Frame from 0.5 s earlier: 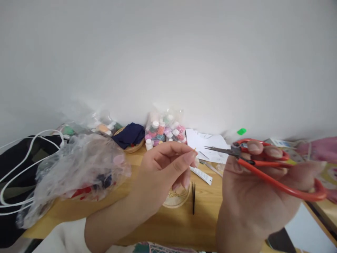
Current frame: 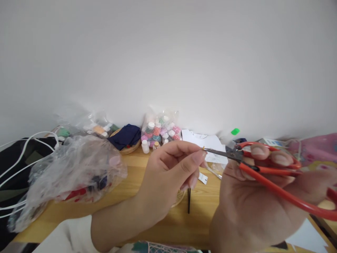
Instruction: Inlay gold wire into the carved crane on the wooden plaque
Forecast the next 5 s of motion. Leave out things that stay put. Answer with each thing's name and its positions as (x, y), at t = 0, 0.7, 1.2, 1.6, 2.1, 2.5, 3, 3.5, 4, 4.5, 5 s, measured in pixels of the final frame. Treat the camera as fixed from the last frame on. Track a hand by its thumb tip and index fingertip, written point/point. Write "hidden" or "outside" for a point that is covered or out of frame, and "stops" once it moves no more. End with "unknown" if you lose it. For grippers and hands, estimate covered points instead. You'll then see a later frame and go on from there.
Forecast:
red-handled scissors: (263, 167) (272, 175) (281, 191) (288, 200) (286, 195) (271, 180) (262, 173) (259, 174) (242, 164) (240, 164) (244, 178)
small piece of gold wire: (203, 148) (207, 151) (206, 153) (206, 152) (208, 154) (201, 151) (201, 152) (211, 156) (201, 151) (192, 147) hidden
left hand: (209, 150)/(205, 156) (212, 155)/(206, 154) (218, 157)/(205, 158) (223, 157)/(207, 160) (221, 157)/(204, 156) (210, 155)/(199, 155) (211, 156)/(207, 147) (211, 157)/(214, 154) (199, 151)/(201, 150) (190, 147)/(191, 145) (155, 137)/(152, 136)
right hand: (328, 160)/(291, 175) outside/(303, 181) unknown

